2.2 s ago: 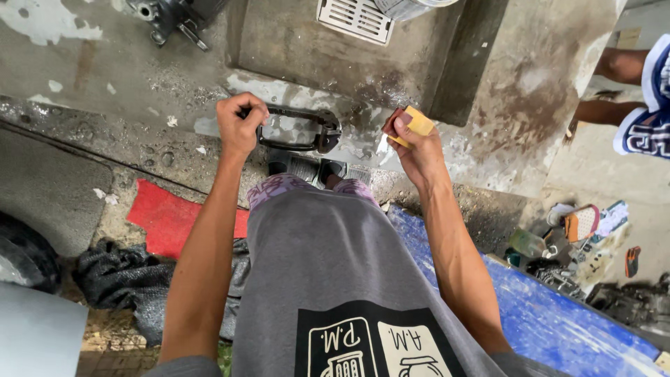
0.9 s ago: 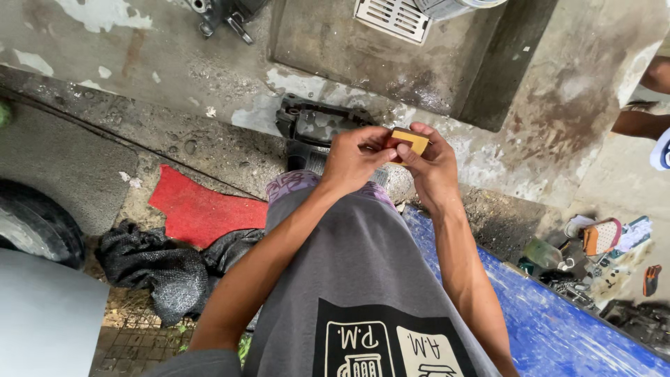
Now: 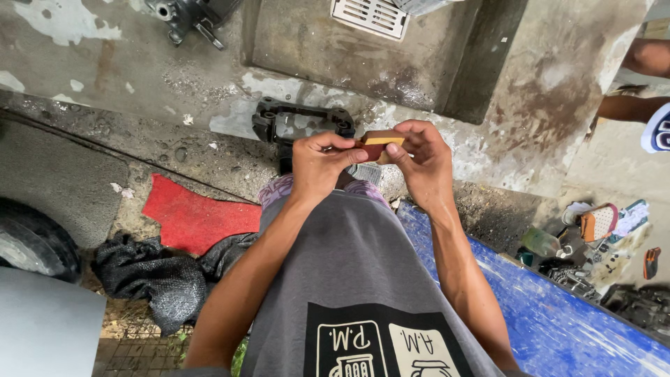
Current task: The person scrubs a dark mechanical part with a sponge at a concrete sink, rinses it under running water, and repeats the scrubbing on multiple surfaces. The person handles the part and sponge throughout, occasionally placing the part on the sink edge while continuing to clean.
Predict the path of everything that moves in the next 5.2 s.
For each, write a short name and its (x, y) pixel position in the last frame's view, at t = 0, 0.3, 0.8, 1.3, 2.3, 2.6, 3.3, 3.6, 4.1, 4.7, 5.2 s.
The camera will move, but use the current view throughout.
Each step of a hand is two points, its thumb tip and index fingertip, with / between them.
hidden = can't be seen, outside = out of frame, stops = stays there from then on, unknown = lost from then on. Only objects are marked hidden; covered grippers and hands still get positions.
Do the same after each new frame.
dark metal caliper bracket: (304, 123) (304, 123) (304, 123) (304, 123) (304, 123) (304, 123) (304, 123) (308, 127) (392, 129) (420, 142) (430, 148)
yellow sponge with brown sandpaper: (380, 145) (377, 149) (384, 151) (381, 154) (373, 136) (407, 147) (403, 155) (412, 169) (462, 165) (489, 164) (491, 148)
left hand: (362, 152)/(356, 145) (359, 143)/(354, 138) (367, 154)/(364, 133) (367, 163)/(364, 147) (381, 155)/(361, 154) (360, 158)/(362, 147) (328, 163)/(324, 113) (279, 129)/(276, 115) (357, 123)/(352, 126) (379, 135)/(381, 141) (387, 132)/(392, 142)
right hand: (389, 143)/(394, 124) (395, 138)/(395, 130) (399, 152)/(397, 131) (393, 145)/(390, 141) (372, 162)/(388, 144) (434, 146)/(396, 133) (423, 161)/(418, 171) (437, 166)/(429, 172) (471, 169)/(469, 172) (492, 165)/(490, 165) (486, 157)/(486, 155)

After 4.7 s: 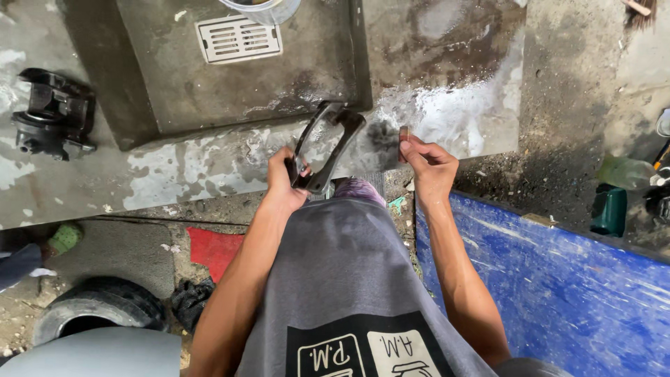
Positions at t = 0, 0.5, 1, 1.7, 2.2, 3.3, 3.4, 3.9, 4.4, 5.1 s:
dark metal caliper bracket: (325, 147) (343, 146) (338, 142) (330, 131) (324, 127) (288, 164) (292, 159) (308, 143) (343, 150) (337, 146)
yellow sponge with brown sandpaper: (404, 142) (400, 124) (396, 122) (407, 127) (396, 124) (349, 146) (348, 144) (339, 158) (408, 141) (355, 142)
left hand: (292, 151)/(297, 157) (304, 144)/(312, 152) (290, 134)/(303, 135) (316, 148)/(294, 137) (310, 155)/(287, 145) (276, 168)/(246, 143) (282, 158)/(256, 130) (297, 141)/(280, 99) (331, 142)/(353, 100) (331, 143)/(326, 140)
right hand: (407, 143)/(406, 143) (399, 136)/(400, 133) (395, 132)/(397, 129) (407, 134)/(409, 133) (399, 135)/(401, 136) (347, 156)/(350, 151) (344, 158)/(348, 151) (346, 175)/(350, 164) (392, 153)/(397, 150) (356, 160)/(357, 152)

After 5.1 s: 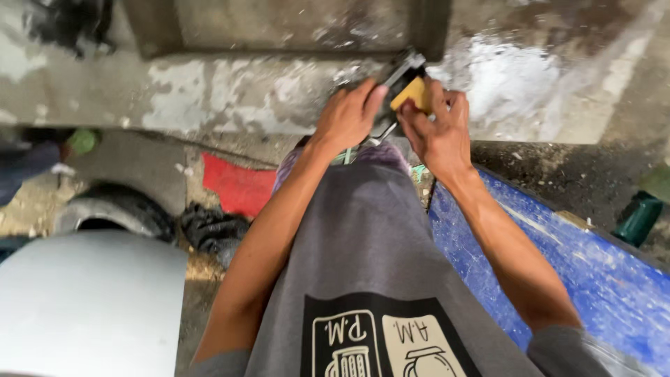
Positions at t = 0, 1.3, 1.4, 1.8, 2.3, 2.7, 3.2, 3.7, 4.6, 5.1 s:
dark metal caliper bracket: (387, 96) outside outside outside outside outside outside outside hidden hidden
yellow sponge with brown sandpaper: (410, 95) (468, 195) (455, 188) (453, 180) (448, 178) (465, 148) (469, 77) (463, 78) (467, 36) (450, 72)
black brake caliper body: (71, 23) (71, 23) (71, 23) outside outside (209, 55) (387, 85) (410, 86) (416, 81) (384, 99)
right hand: (406, 116)/(411, 108) (455, 191)/(467, 190) (448, 190)/(459, 190) (439, 188)/(448, 187) (443, 179)/(453, 179) (463, 149)/(470, 148) (484, 92)/(480, 90) (452, 95)/(462, 86) (457, 59)/(466, 52) (459, 87)/(463, 85)

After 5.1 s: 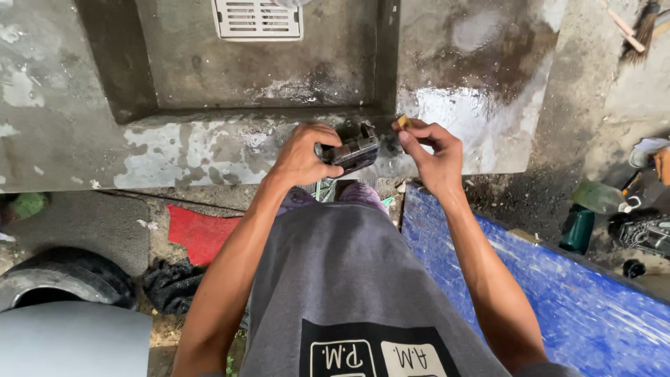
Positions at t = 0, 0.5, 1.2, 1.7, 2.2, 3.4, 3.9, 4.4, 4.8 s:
yellow sponge with brown sandpaper: (401, 125) (394, 153) (390, 156) (410, 145) (387, 131) (391, 150) (385, 160) (397, 154) (390, 154)
black brake caliper body: (349, 150) (358, 161) (358, 163) (362, 160) (360, 161) (368, 165) (360, 167) (364, 164) (366, 165)
left hand: (340, 173)/(340, 148) (355, 192)/(354, 173) (353, 189)/(353, 173) (353, 187)/(351, 172) (355, 187)/(350, 176) (350, 185)/(344, 174) (351, 185)/(345, 171) (352, 181)/(349, 163) (350, 181)/(348, 164)
right hand: (410, 137)/(412, 135) (393, 164)/(400, 164) (386, 160)/(394, 161) (395, 158)/(400, 157) (382, 159)/(387, 159) (383, 167)/(385, 170) (372, 173)/(385, 176) (391, 165)/(401, 157) (400, 160)/(398, 158)

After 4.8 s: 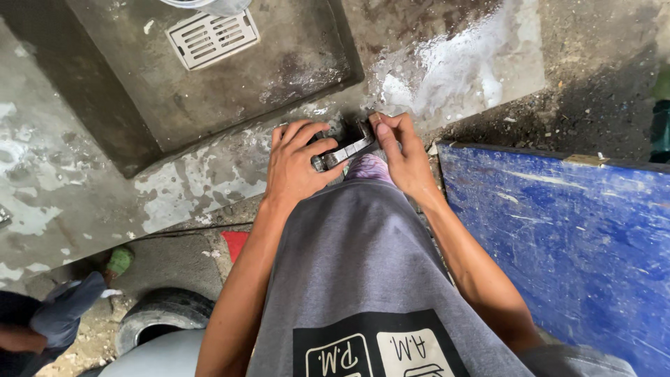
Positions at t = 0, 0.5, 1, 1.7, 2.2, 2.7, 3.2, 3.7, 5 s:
yellow sponge with brown sandpaper: (375, 123) (376, 125) (376, 121) (373, 121) (377, 121) (350, 139) (358, 137) (372, 131) (359, 132)
left hand: (341, 164)/(333, 147) (340, 164)/(331, 149) (341, 166)/(333, 150) (339, 167)/(332, 137) (338, 167)/(333, 138) (336, 161)/(333, 134) (338, 160)/(335, 134) (339, 165)/(333, 137) (339, 159)/(333, 128)
right hand: (386, 124)/(386, 123) (384, 126)/(376, 124) (367, 137)/(375, 124) (344, 149)/(352, 140) (348, 148)/(355, 139) (340, 163)/(342, 146) (349, 154)/(352, 142) (352, 150)/(356, 138) (355, 145)/(360, 137)

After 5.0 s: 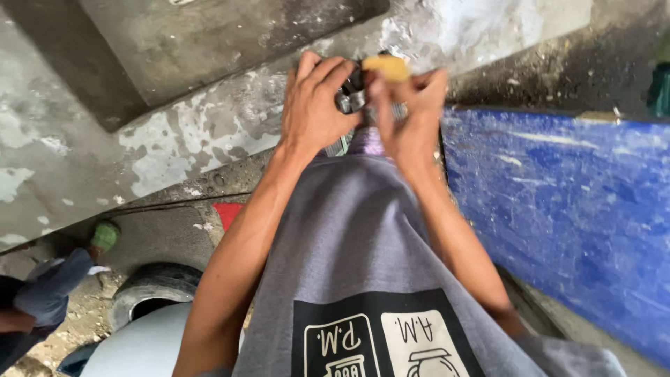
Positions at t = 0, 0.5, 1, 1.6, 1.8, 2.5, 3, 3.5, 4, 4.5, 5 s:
yellow sponge with brown sandpaper: (384, 69) (377, 85) (368, 83) (420, 53) (395, 65) (368, 80) (383, 68) (417, 52) (444, 68) (433, 36) (423, 21)
black brake caliper body: (354, 89) (353, 87) (360, 85) (370, 84) (356, 87) (351, 89) (355, 91) (367, 84) (349, 69) (329, 61) outside
left hand: (355, 107)/(349, 69) (354, 108)/(343, 54) unknown
right hand: (379, 85)/(385, 75) (367, 92)/(371, 76) (360, 102)/(360, 92) (392, 80)/(394, 74) (389, 82)/(393, 72) (381, 88)/(384, 78) (382, 84)/(387, 77) (398, 79)/(399, 71) (436, 72)/(438, 70) (428, 46)/(432, 46) (418, 31)/(424, 25)

